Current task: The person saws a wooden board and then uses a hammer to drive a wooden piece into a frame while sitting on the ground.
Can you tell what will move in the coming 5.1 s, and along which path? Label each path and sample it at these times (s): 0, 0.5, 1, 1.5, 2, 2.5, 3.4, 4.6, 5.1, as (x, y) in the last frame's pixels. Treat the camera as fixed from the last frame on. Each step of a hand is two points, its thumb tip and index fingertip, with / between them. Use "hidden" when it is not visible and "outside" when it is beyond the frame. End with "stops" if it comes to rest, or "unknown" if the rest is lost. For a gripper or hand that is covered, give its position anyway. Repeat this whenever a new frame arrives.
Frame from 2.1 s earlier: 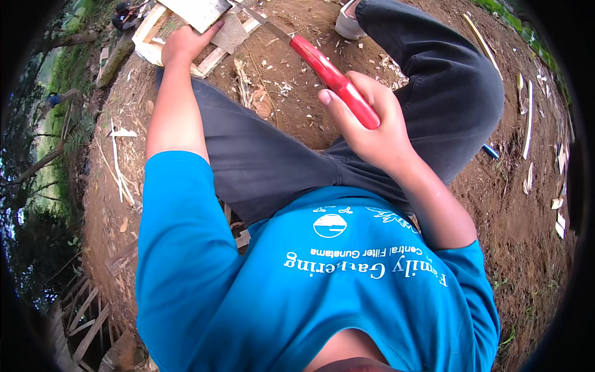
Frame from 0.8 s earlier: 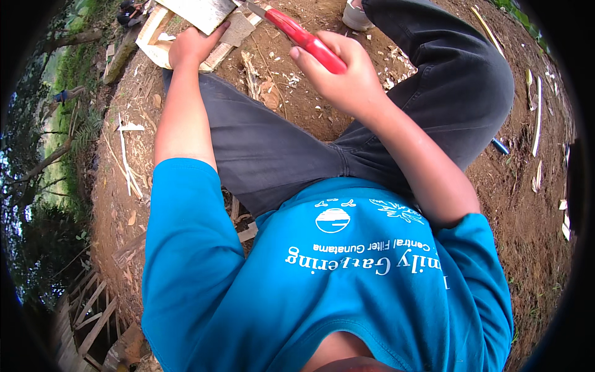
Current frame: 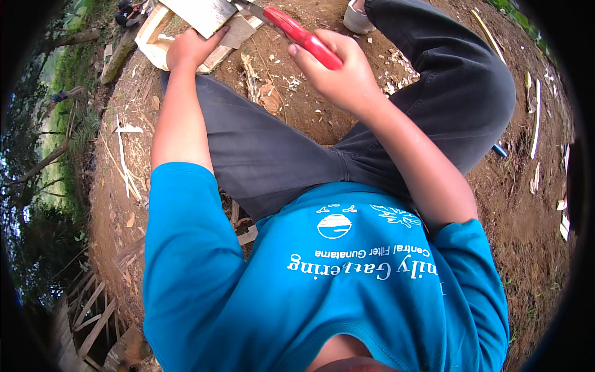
hand saw with red handle: (270, 13) (254, 11) (286, 29) (323, 43) (383, 48) (359, 37) (287, 37) (291, 42) (301, 64)
wooden frame of boards: (200, 23) (202, 19) (217, 18) (237, 35) (260, 50) (258, 60) (228, 43) (238, 50) (235, 61)
left hand: (232, 33)/(205, 39) (235, 26)/(204, 31) (242, 43)/(217, 40) (257, 75)/(237, 63) (279, 108)/(263, 86) (256, 108)/(236, 90) (238, 65)/(215, 52) (256, 48)/(216, 48) (245, 50)/(215, 46)
right hand: (291, 54)/(306, 69) (251, 59)/(271, 64) (295, 71)/(321, 89) (355, 46)/(323, 47) (427, 108)/(415, 112) (396, 80)/(382, 84) (300, 88)/(327, 98) (298, 90)/(324, 104) (314, 117)/(329, 128)

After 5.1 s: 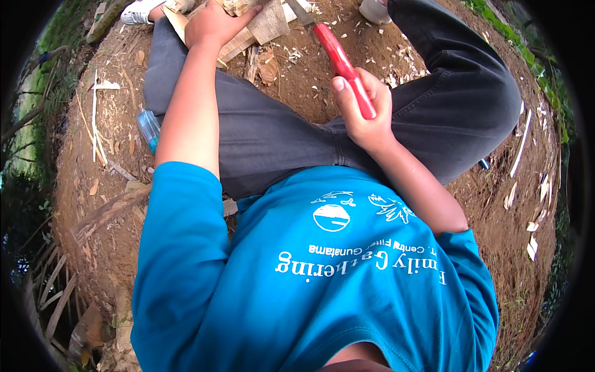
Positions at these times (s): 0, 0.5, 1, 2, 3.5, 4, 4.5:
hand saw with red handle: (319, 31) (507, 57) (479, 118) (452, 124) hidden hidden hidden
wooden frame of boards: (244, 17) (242, 5) (247, 9) (230, 19) (250, 30) stops
hammer with wooden handle: hidden hidden (432, 154) (415, 144) hidden outside outside
chisel with blue handle: (484, 164) (484, 164) (484, 164) (484, 164) hidden outside outside
left hand: (259, 7)/outside (251, 11)/(207, 9) (241, 23)/(215, 12) (200, 63)/(188, 27) outside unknown
right hand: (329, 82)/(340, 97) (562, 157)/(530, 143) (459, 139)/(460, 143) (406, 145)/(410, 146) unknown

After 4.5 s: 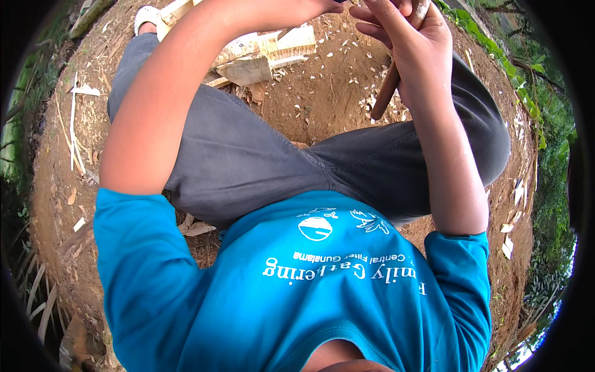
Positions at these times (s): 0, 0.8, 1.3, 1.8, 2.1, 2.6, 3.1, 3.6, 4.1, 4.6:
hammer with wooden handle: (411, 35) (437, 78) (437, 81) (467, 59) (482, 41) (471, 28) (513, 50) (533, 55) (509, 77) (490, 70)
chisel with blue handle: (311, 14) (282, 37) (278, 37) outside outside outside (315, 1) outside (306, 22) (284, 44)
left hand: (340, 4)/outside outside outside (350, 1)/outside (332, 2)/outside (341, 5)/outside (346, 8)/outside (340, 7)/outside (351, 8)/outside (354, 14)/outside
right hand: outside/(389, 3) (432, 44)/(419, 23) (436, 44)/(421, 22) (463, 56)/(432, 24) (461, 43)/(440, 13) (482, 28)/(452, 7) (496, 46)/(494, 2) unknown

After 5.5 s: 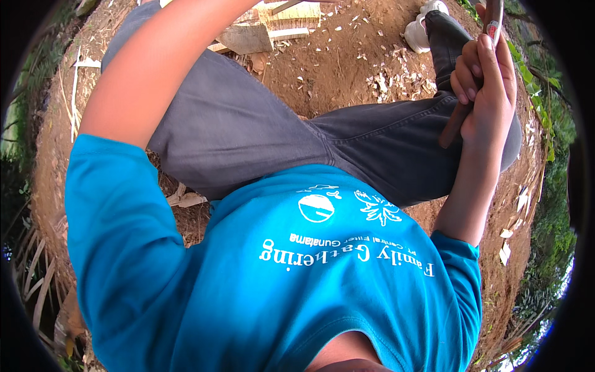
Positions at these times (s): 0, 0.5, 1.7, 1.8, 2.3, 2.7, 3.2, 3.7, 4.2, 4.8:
hammer with wooden handle: (485, 46) (487, 49) (472, 37) (473, 39) (471, 41) (476, 13) outside outside (482, 43) (481, 60)
chisel with blue handle: (290, 5) (323, 3) hidden hidden hidden outside outside outside outside outside
left hand: outside (386, 11)/outside outside outside outside outside outside outside outside outside
right hand: (486, 39)/(474, 10) (486, 40)/(474, 8) (473, 28)/(460, 2) (473, 28)/(459, 4) (471, 27)/(458, 8) (471, 10)/outside unknown

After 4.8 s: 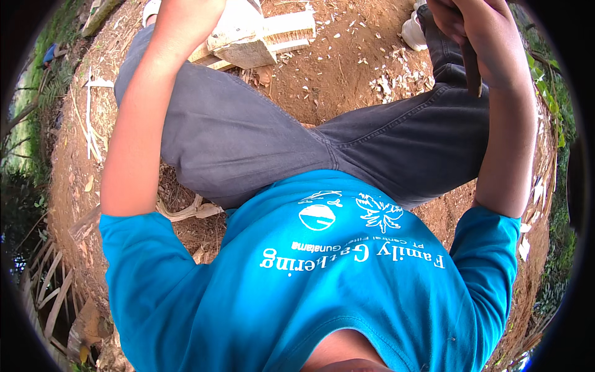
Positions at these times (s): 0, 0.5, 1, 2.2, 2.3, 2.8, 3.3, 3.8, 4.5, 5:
hammer with wooden handle: (469, 51) (473, 61) (475, 59) (481, 11) (498, 17) (434, 23) (441, 27) (471, 40) (472, 51) (458, 42)
chisel with blue handle: (245, 9) (270, 12) (267, 20) (267, 27) (265, 28) (270, 30) (276, 27) (281, 28) (283, 25) hidden
left hand: outside outside outside outside outside outside outside (346, 2)/outside outside outside
right hand: outside outside outside (447, 15)/outside (458, 13)/outside (449, 26)/outside (440, 29)/outside (468, 27)/outside (469, 31)/(457, 17) (456, 17)/outside

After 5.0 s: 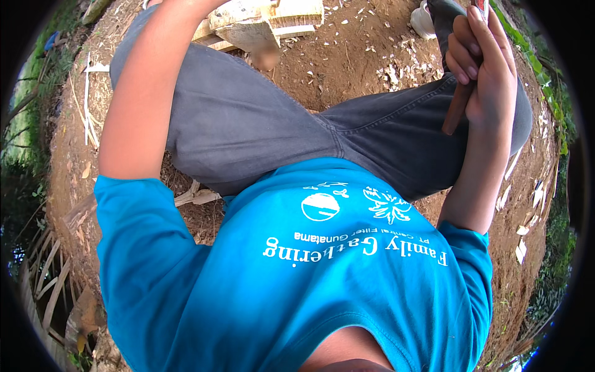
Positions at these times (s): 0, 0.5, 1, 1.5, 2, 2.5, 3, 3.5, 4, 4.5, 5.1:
hammer with wooden handle: (476, 33) (476, 32) (474, 32) (473, 31) (427, 6) hidden hidden hidden (510, 29) (473, 67) (451, 95)
chisel with blue handle: hidden hidden hidden hidden (274, 4) outside outside outside (284, 2) hidden hidden
right hand: (476, 7)/outside (475, 8)/outside (474, 8)/outside (471, 9)/outside outside unknown

